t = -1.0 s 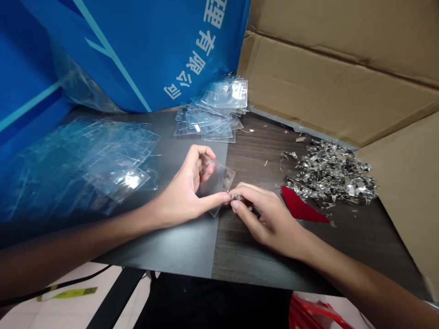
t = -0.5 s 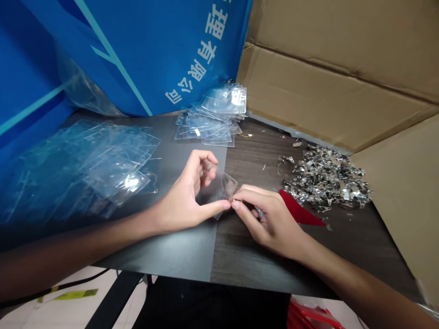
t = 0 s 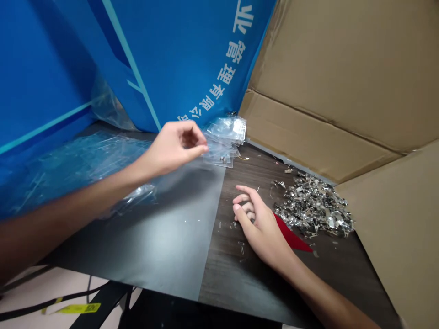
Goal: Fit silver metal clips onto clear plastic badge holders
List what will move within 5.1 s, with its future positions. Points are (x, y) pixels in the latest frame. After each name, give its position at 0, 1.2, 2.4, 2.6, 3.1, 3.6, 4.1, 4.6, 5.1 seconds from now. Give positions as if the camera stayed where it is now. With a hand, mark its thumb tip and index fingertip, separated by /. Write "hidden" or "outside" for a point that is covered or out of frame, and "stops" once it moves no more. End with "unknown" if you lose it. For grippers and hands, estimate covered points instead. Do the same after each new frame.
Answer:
clear plastic badge holder: (209, 146) (234, 131) stops
clear plastic badge holder: hidden hidden (150, 159) (159, 159) (230, 212) (218, 219) (223, 222) (227, 215) (223, 220)
silver metal clip: hidden hidden hidden (297, 181) (256, 188) (237, 211) (243, 214) (246, 214) hidden
left hand: (212, 150)/(204, 147) (228, 136)/(228, 125) (157, 170)/(157, 151) (159, 163)/(162, 145) (225, 193)/(225, 199) (225, 197)/(221, 208) (229, 214)/(228, 201) (232, 214)/(226, 211) (229, 225)/(217, 218)
right hand: (235, 205)/(233, 190) (247, 197)/(239, 194) (289, 186)/(286, 180) (297, 182)/(293, 176) (257, 188)/(257, 175) (241, 202)/(230, 204) (247, 204)/(237, 212) (250, 203)/(240, 196) (236, 210)/(233, 211)

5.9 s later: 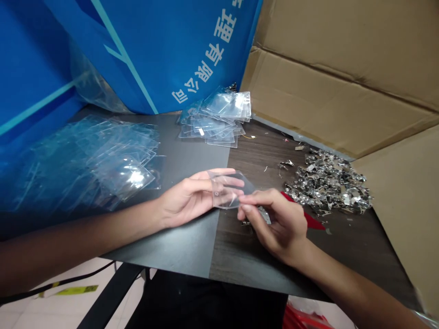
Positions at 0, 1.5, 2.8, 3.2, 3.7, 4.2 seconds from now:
clear plastic badge holder: (230, 189) (217, 192) (222, 189) (224, 191) (226, 196) (224, 196)
silver metal clip: hidden (250, 213) (239, 199) (236, 203) (235, 213) (229, 215)
left hand: (228, 188)/(238, 173) (225, 190)/(224, 184) (225, 189)/(216, 182) (229, 193)/(218, 183) (233, 201)/(228, 184) (230, 200)/(230, 178)
right hand: (244, 207)/(240, 205) (241, 202)/(235, 207) (229, 201)/(224, 217) (228, 207)/(225, 231) (224, 221)/(228, 229) (224, 215)/(228, 230)

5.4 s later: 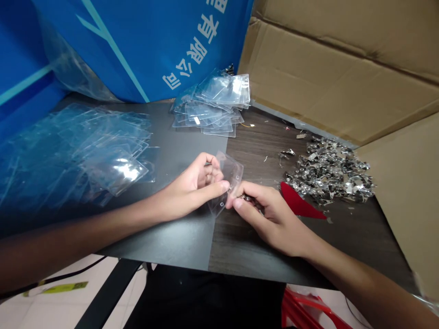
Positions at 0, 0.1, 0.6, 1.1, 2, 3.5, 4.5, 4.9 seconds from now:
clear plastic badge holder: (225, 183) (222, 183) (223, 182) (223, 176) (225, 175) (231, 83) stops
silver metal clip: (244, 196) (240, 197) (232, 199) (234, 197) (233, 193) hidden hidden hidden
left hand: (232, 184)/(219, 173) (231, 182)/(219, 172) (236, 188)/(217, 175) (234, 192)/(212, 168) (236, 192)/(211, 167) (227, 83)/(225, 80) (144, 139)/(144, 122) (139, 124)/(146, 127)
right hand: (231, 200)/(230, 214) (232, 201)/(224, 213) (229, 202)/(231, 222) (228, 200)/(242, 219) (229, 198)/(238, 220) (244, 178)/(237, 173) (279, 157)/(283, 162) (272, 161)/(274, 163)

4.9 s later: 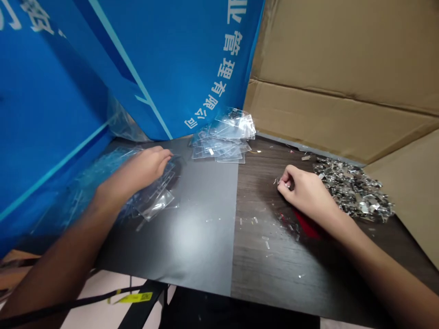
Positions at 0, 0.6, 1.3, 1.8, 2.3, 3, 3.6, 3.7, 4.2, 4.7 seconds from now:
clear plastic badge holder: (167, 166) (179, 151) (226, 191) (236, 201) (241, 205) (238, 201) (239, 199) stops
silver metal clip: (286, 185) (276, 183) (259, 192) (247, 210) (264, 209) (259, 209) (258, 210) (258, 210) (261, 208) (264, 207)
left hand: (168, 157)/(172, 158) (179, 146)/(183, 141) (236, 198)/(237, 161) (244, 197)/(255, 172) (247, 198)/(253, 176) (249, 202)/(248, 178) (250, 204)/(244, 177) (251, 205)/(244, 177) (250, 203)/(243, 179) (244, 188)/(240, 174)
right hand: (282, 183)/(284, 185) (279, 182)/(270, 181) (258, 195)/(262, 203) (248, 211)/(247, 220) (251, 209)/(253, 219) (252, 213)/(249, 219) (258, 210)/(257, 223) (258, 212)/(258, 223) (253, 211)/(263, 222) (255, 206)/(264, 220)

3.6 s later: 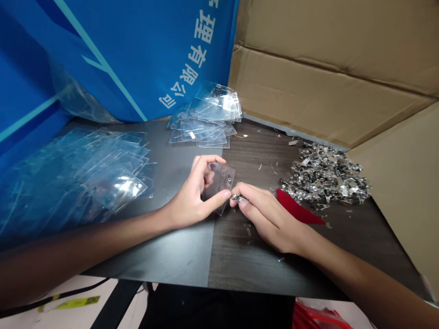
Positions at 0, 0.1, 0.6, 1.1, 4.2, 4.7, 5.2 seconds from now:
clear plastic badge holder: (219, 187) (219, 187) (219, 189) (223, 188) (220, 100) stops
left hand: (231, 192)/(224, 163) (231, 193)/(224, 164) (230, 192)/(222, 165) (222, 175)/(220, 160) unknown
right hand: (238, 199)/(236, 212) (238, 200)/(237, 212) (233, 200)/(243, 211) (236, 194)/(245, 208) (334, 134)/(322, 129) (299, 184)/(300, 176) (314, 186)/(302, 178)

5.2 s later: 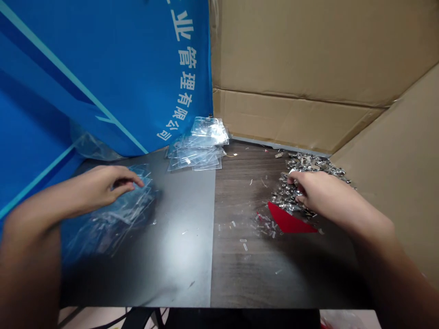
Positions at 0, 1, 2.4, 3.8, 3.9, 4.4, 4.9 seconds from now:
clear plastic badge holder: (134, 187) (212, 231) (210, 212) (215, 212) stops
left hand: (166, 175)/(161, 173) (229, 225)/(234, 224) (214, 205)/(216, 174) (220, 211)/(220, 185) (222, 212)/(219, 186) (223, 211)/(213, 186) (224, 214)/(214, 189)
right hand: (303, 195)/(291, 189) (224, 222)/(225, 226) (228, 214)/(222, 217) (227, 223)/(221, 228) (228, 223)/(221, 227) (229, 226)/(223, 225) (229, 219)/(227, 226)

